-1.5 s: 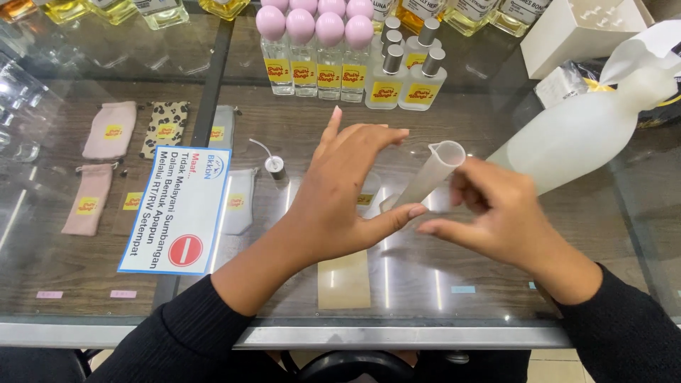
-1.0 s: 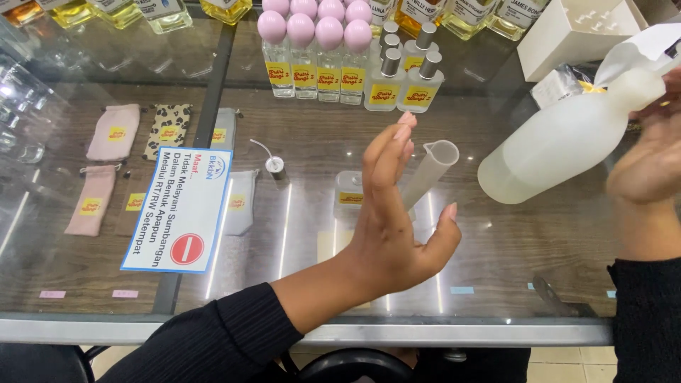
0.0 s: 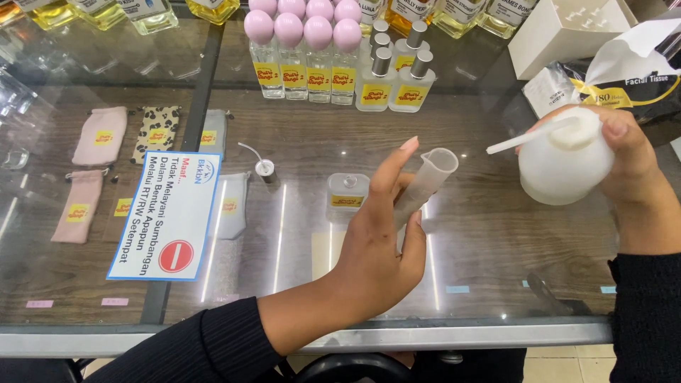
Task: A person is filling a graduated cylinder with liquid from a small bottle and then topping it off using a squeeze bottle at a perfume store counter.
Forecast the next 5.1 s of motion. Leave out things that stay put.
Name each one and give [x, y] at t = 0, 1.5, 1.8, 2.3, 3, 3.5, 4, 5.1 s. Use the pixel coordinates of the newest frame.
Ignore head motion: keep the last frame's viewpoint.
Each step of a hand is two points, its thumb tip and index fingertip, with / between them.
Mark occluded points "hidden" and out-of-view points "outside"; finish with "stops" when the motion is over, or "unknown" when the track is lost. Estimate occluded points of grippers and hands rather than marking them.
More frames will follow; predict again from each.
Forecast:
translucent plastic graduated cylinder: [415, 194] [433, 203] [433, 204] [433, 209] [423, 199] [417, 197] stops
white squeeze bottle with nozzle: [565, 157] [547, 173] [547, 173] [547, 175] [548, 173] [543, 175] stops
left hand: [414, 217]/[408, 146] [418, 222]/[434, 166] [418, 221]/[437, 166] [435, 231]/[441, 175] [417, 209]/[436, 191] [404, 197]/[430, 186] [402, 197]/[433, 187] [403, 199]/[436, 194]
right hand: [602, 127]/[536, 139] [586, 140]/[523, 153] [587, 139]/[523, 154] [587, 141]/[535, 152] [588, 136]/[539, 144] [580, 136]/[536, 156] [583, 133]/[532, 144] [581, 131]/[534, 145]

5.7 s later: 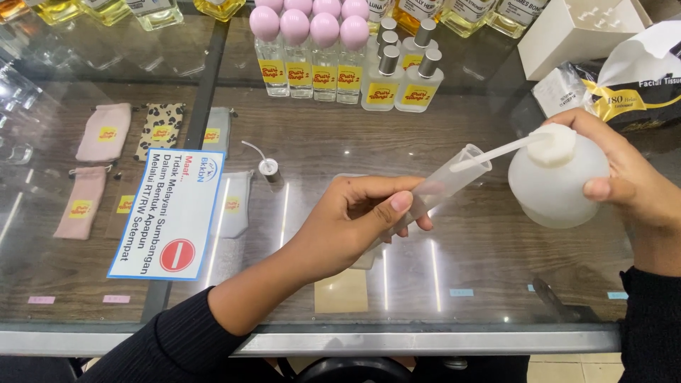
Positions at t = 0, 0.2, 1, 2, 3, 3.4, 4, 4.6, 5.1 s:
right hand: [588, 186]/[545, 134] [562, 233]/[542, 140] [554, 228]/[546, 150] [553, 224]/[546, 155] [553, 222]/[543, 150] [548, 222]/[540, 139] [555, 226]/[544, 154] [550, 223]/[539, 141] [552, 224]/[545, 153]

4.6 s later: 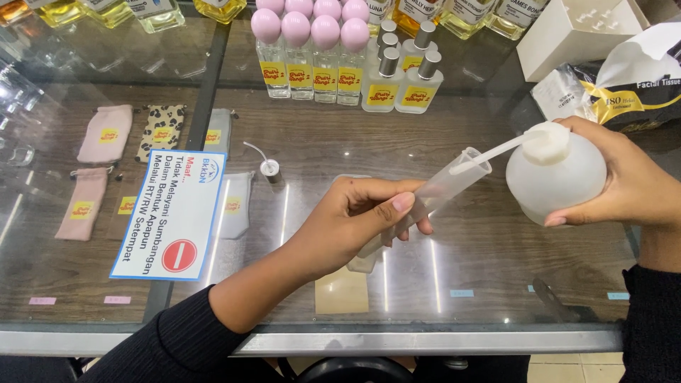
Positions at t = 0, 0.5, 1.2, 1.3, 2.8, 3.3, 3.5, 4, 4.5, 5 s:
left hand: [408, 198]/[441, 192] [410, 201]/[443, 192] [411, 201]/[444, 194] [412, 202]/[444, 193] [407, 196]/[441, 191] [418, 241]/[448, 190] [426, 238]/[448, 185] [426, 232]/[424, 187] [426, 232]/[425, 193] [391, 203]/[423, 194]

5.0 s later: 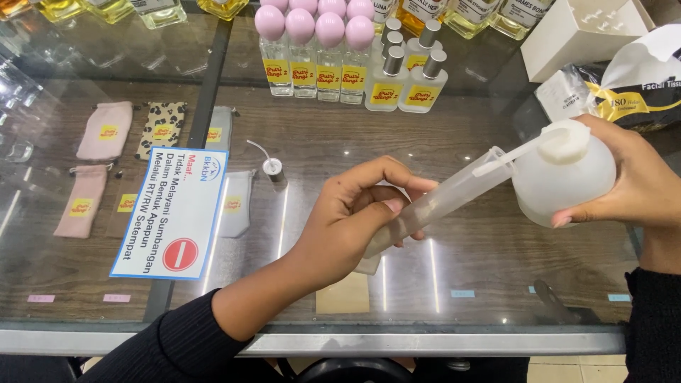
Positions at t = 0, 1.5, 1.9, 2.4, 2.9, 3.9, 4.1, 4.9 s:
left hand: [396, 202]/[429, 194] [419, 197]/[426, 199] [423, 199]/[421, 196] stops

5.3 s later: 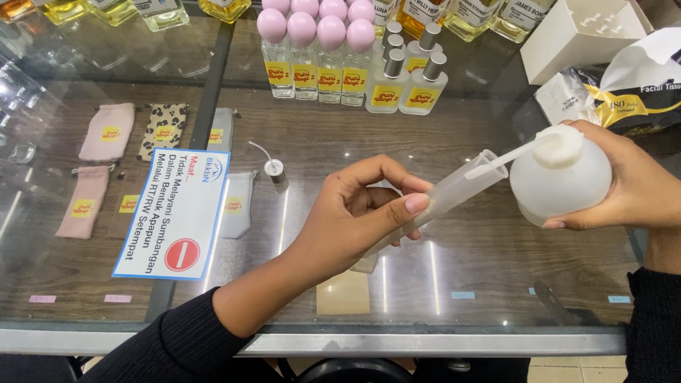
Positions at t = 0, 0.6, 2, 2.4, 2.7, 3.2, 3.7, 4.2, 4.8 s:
right hand: [553, 227]/[545, 140] [554, 230]/[545, 146] [554, 227]/[546, 145] [554, 229]/[546, 145] [557, 229]/[550, 143] [553, 231]/[542, 141] [551, 232]/[538, 149] [548, 230]/[535, 150] [548, 231]/[533, 153]

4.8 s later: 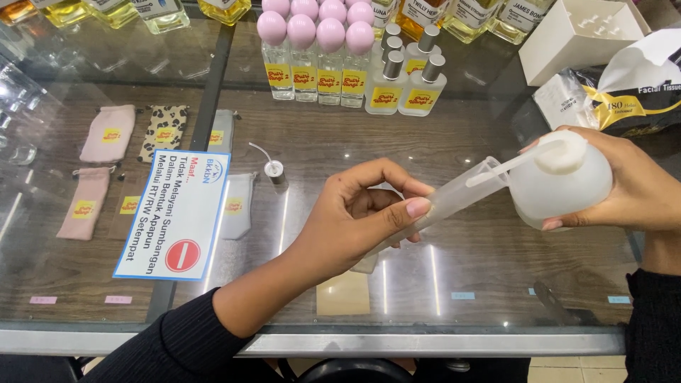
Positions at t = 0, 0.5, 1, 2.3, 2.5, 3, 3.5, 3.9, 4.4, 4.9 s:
right hand: [546, 231]/[531, 154] [549, 234]/[530, 154] [546, 233]/[529, 152] [555, 238]/[538, 153] [565, 231]/[531, 153] [566, 242]/[541, 162] [563, 240]/[545, 166] [561, 239]/[544, 167] [561, 236]/[549, 167] [560, 238]/[538, 162]

